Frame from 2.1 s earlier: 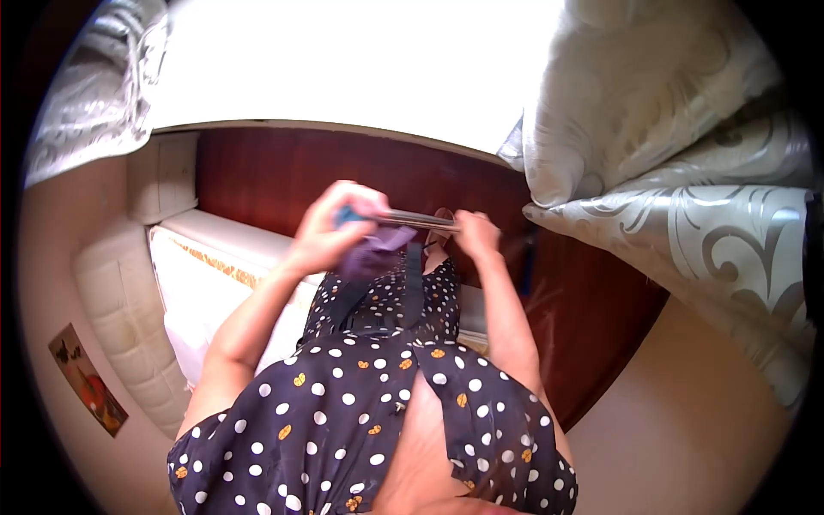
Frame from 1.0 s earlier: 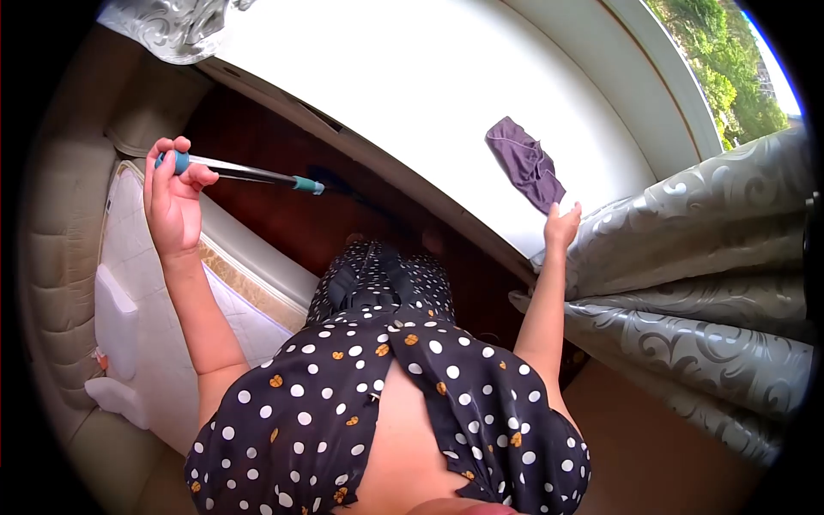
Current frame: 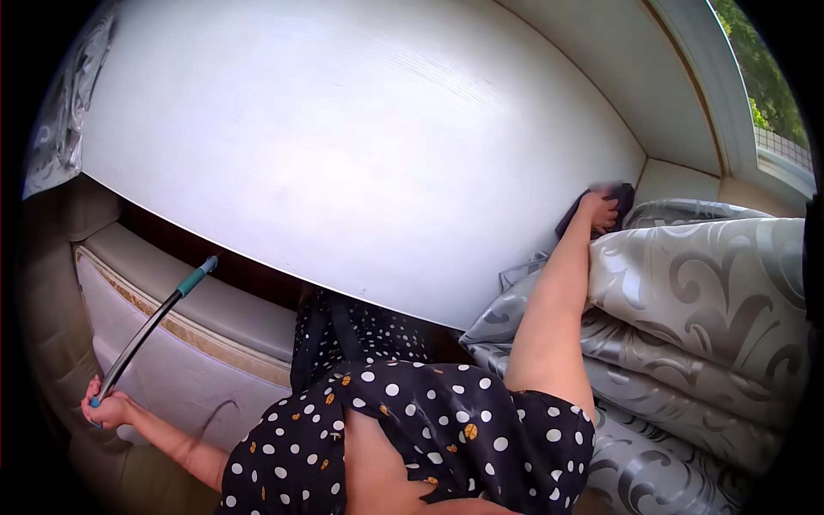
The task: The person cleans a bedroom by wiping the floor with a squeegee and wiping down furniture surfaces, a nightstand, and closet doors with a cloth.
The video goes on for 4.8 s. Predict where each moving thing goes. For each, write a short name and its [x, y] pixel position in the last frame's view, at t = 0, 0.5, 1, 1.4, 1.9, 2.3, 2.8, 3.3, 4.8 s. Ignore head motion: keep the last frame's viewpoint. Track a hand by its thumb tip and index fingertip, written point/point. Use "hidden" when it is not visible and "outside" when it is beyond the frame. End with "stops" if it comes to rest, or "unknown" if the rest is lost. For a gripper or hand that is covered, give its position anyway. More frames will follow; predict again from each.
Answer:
long-handled floor squeegee with teal grips: [196, 277] [193, 277] [166, 294] [148, 198] [135, 178] [151, 167] [147, 158] [146, 152] hidden
purple cleaning cloth: [603, 206] [327, 177] [501, 242] [314, 147] [554, 315] [538, 52] [459, 42] outside [389, 16]
right hand: [603, 186]/[613, 201] [321, 212]/[314, 175] [478, 236]/[509, 233] [288, 167]/[293, 135] [572, 293]/[571, 309] [511, 29]/[541, 27] [421, 55]/[446, 26] outside [382, 17]/[399, 2]

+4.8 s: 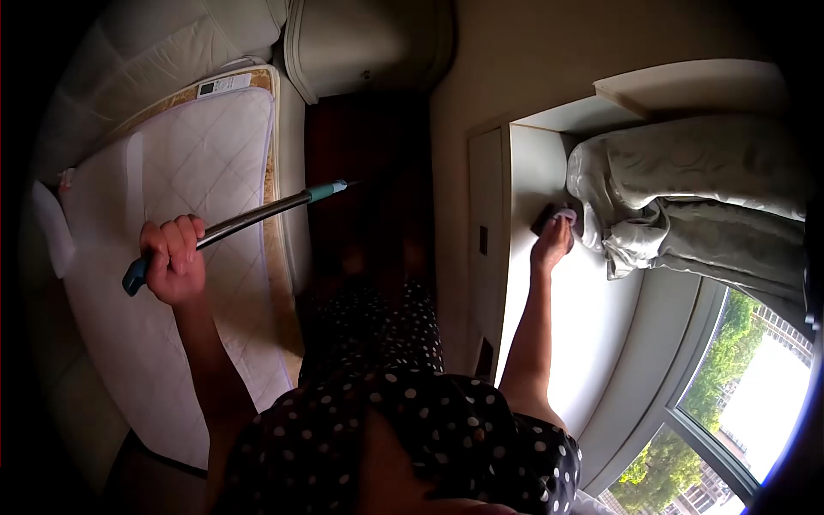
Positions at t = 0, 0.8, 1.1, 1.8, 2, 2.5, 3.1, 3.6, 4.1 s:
long-handled floor squeegee with teal grips: hidden [344, 173] [333, 180] [333, 184] [337, 196] [312, 206] [295, 210] [202, 240] [205, 145]
purple cleaning cloth: [554, 219] hidden hidden hidden hidden [519, 148] [488, 185] [411, 200] [272, 82]
silver patterned curtain: [682, 209] [699, 233] [712, 270] [705, 297] [705, 304] [675, 225] [639, 266] stops
right hand: [552, 219]/[563, 213] [680, 246]/[683, 254] [671, 219]/[680, 221] [681, 153]/[689, 152] [668, 160]/[672, 157] [499, 151]/[505, 144] [557, 193]/[537, 169] [453, 169]/[458, 154] [269, 74]/[274, 59]

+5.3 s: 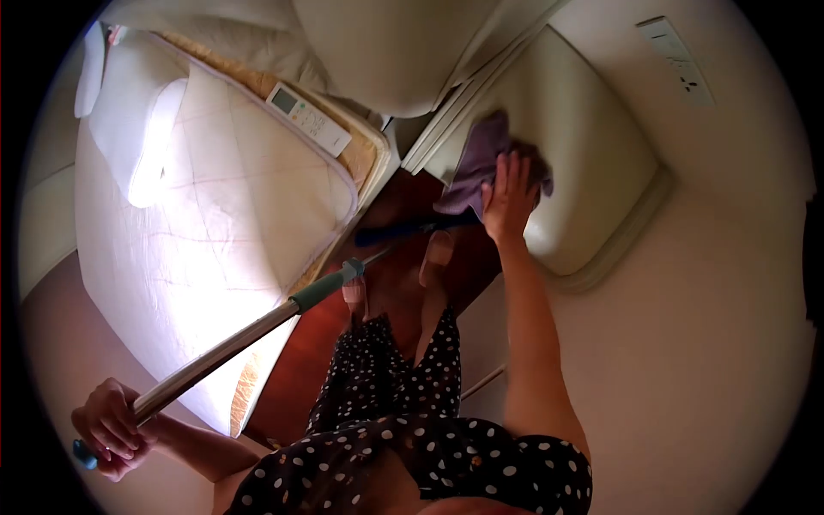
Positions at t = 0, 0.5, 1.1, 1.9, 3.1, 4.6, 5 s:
long-handled floor squeegee with teal grips: [322, 288] [322, 284] [313, 280] [369, 274] [317, 288] [325, 275] [159, 368]
purple cleaning cloth: [491, 165] [598, 88] [609, 112] [603, 190] [511, 154] [530, 214] [291, 341]
right hand: [486, 184]/[502, 156] [600, 95]/[618, 82] [602, 107]/[627, 97] [599, 200]/[619, 190] [480, 149]/[491, 137] [513, 231]/[522, 218] [290, 353]/[289, 319]

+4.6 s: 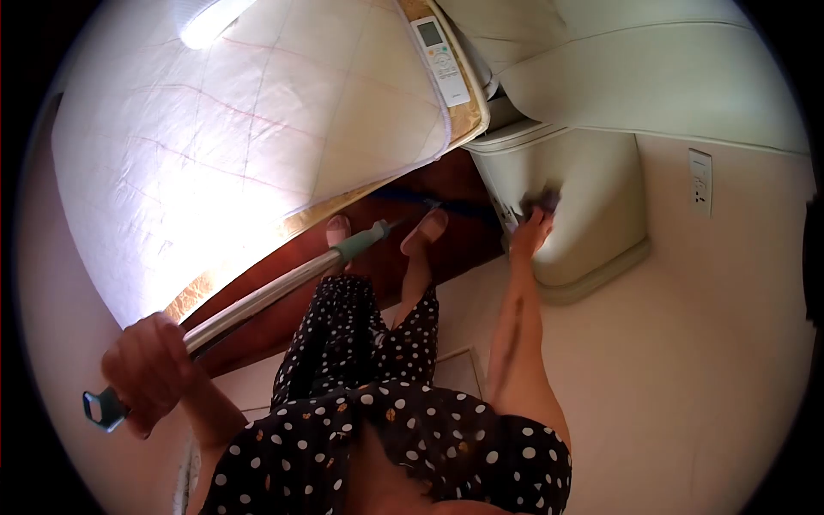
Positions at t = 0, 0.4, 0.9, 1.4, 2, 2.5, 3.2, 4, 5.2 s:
long-handled floor squeegee with teal grips: [359, 242] [110, 352] [230, 312] [290, 290] [489, 219] [515, 164] [751, 211] hidden [165, 323]
purple cleaning cloth: [541, 203] [269, 302] hidden hidden [440, 200] [474, 222] [559, 278] [38, 283] [244, 312]
left hand: [144, 435]/[144, 402] [116, 407]/[113, 392] [170, 385]/[160, 373] [207, 325]/[200, 324] [434, 308]/[405, 285] [408, 453]/[398, 445] outside unknown
right hand: [519, 215]/[532, 205] [264, 316]/[271, 277] [278, 271]/[286, 271] [315, 277]/[321, 275] [437, 178]/[448, 187] [433, 154]/[458, 147] [607, 213]/[592, 182] unknown

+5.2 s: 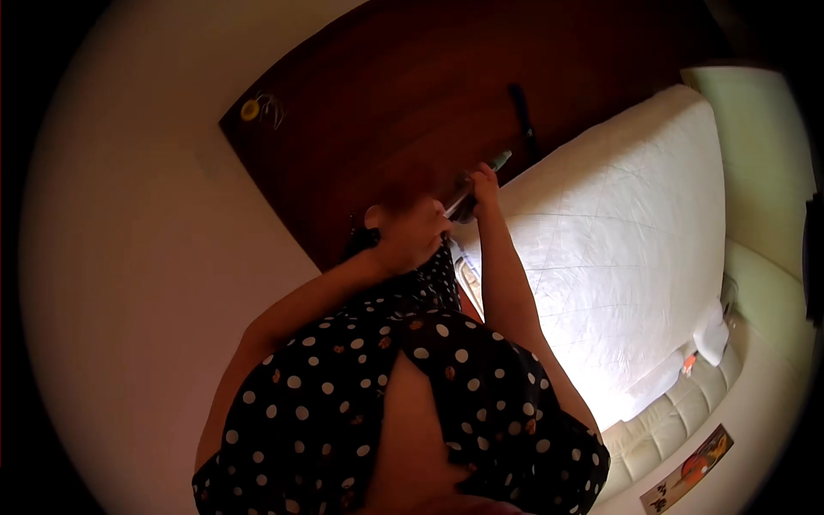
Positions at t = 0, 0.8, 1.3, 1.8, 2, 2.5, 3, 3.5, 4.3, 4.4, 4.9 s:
long-handled floor squeegee with teal grips: [500, 161] [379, 130] [289, 152] [498, 93] [540, 89] [438, 74] [605, 126] [611, 125] [456, 126] [463, 116] [319, 67]
purple cleaning cloth: [463, 206] [396, 188] [339, 210] [478, 166] [496, 157] [400, 146] [538, 164] [552, 187] [426, 191] [431, 194] [377, 204]
left hand: [438, 232]/[447, 230] [337, 241]/[337, 206] [257, 269]/[253, 277] [492, 161]/[491, 169] [523, 147]/[524, 155] [341, 147]/[336, 149] [580, 177]/[575, 177] [604, 254]/[596, 244] [427, 302]/[428, 286] [425, 335]/[431, 311] [248, 369]/[275, 331]
right hand: [473, 172]/[475, 165] [385, 155]/[387, 157] [317, 178]/[331, 173] [461, 124]/[465, 121] [487, 114]/[482, 106] [398, 101]/[394, 99] [546, 126]/[540, 120] [564, 146]/[564, 137] [438, 162]/[440, 165] [443, 160]/[445, 162] [351, 140]/[374, 134]

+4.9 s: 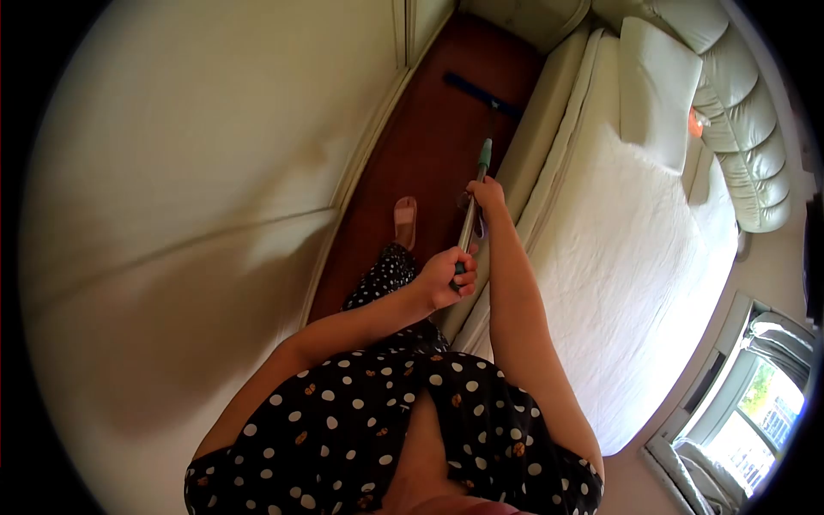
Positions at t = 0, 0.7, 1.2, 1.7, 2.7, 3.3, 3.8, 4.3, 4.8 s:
long-handled floor squeegee with teal grips: [485, 153] outside outside outside outside outside outside outside outside
purple cleaning cloth: [476, 221] [533, 30] outside outside outside outside outside outside hidden
left hand: [468, 256]/[474, 246] outside outside outside outside outside outside unknown
right hand: [471, 186]/[477, 186] [523, 10]/[527, 19] outside outside outside outside outside outside unknown

